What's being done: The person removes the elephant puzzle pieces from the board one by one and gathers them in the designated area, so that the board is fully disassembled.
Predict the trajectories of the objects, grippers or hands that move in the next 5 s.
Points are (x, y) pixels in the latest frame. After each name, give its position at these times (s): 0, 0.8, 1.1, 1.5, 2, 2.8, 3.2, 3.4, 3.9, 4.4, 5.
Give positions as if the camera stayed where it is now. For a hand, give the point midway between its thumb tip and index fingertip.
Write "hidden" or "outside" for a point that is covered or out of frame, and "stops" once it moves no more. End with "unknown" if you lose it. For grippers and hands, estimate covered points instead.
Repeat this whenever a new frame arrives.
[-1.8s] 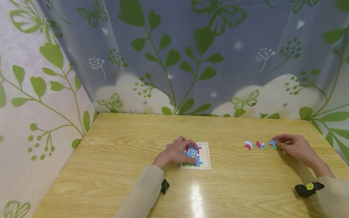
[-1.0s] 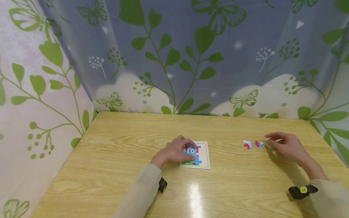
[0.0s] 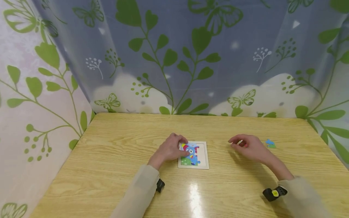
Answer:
light blue puzzle piece with elephant's forehead and pink tabs: (193, 146) (193, 146) (193, 146) (193, 146) (193, 145) (193, 145) (193, 145) (193, 145) (195, 145) (200, 145) (212, 151)
right hand: (228, 142) (207, 144) (202, 145) (198, 146) (196, 147) (197, 146) (197, 145) (196, 144) (198, 142) (204, 143) (214, 147)

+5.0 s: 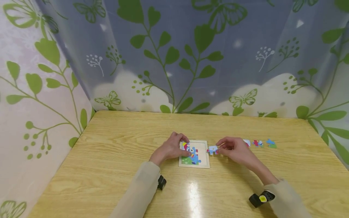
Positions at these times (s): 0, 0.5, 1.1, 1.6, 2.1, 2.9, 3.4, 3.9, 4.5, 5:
light blue puzzle piece with elephant's forehead and pink tabs: (213, 150) (226, 152) (243, 153) (248, 154) stops
right hand: (215, 146) (227, 148) (242, 149) (249, 150) (248, 151) (248, 152) (241, 147) (225, 148) (213, 148) (203, 148)

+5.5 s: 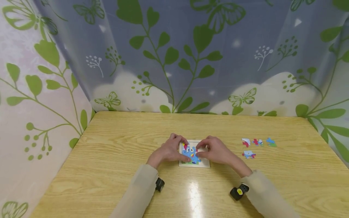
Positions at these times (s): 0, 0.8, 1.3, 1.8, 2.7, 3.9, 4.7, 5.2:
blue puzzle piece with elephant's eye and tusk: (194, 152) (194, 152) (193, 152) (194, 152) (194, 152) (195, 150) (211, 151) (225, 153)
right hand: (196, 150) (195, 151) (195, 151) (196, 150) (194, 151) (197, 148) (213, 147) (225, 149)

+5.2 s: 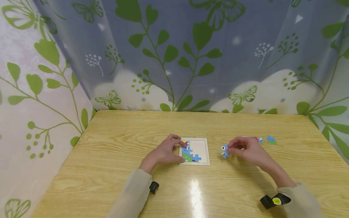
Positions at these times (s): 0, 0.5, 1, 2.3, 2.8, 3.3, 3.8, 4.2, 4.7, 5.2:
blue puzzle piece with elephant's eye and tusk: (225, 151) (235, 152) (249, 152) (263, 152) stops
right hand: (225, 147) (235, 147) (249, 147) (260, 146) (259, 146) (254, 145) (236, 146) (225, 147) (212, 149) (202, 152)

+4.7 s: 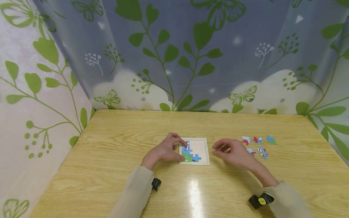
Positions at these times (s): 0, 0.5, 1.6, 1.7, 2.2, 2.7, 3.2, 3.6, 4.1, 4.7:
right hand: (212, 149) (202, 152) (196, 156) stops

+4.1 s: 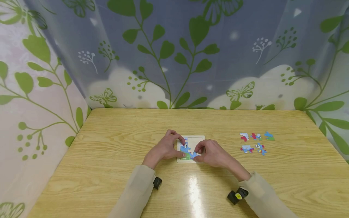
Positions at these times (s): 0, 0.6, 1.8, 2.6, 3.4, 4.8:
blue and green puzzle piece with elephant's legs: (193, 156) (194, 155) (193, 155) (200, 153) (218, 149) (260, 143)
right hand: (194, 154) (194, 155) (196, 153) (203, 149) (222, 145) (261, 141)

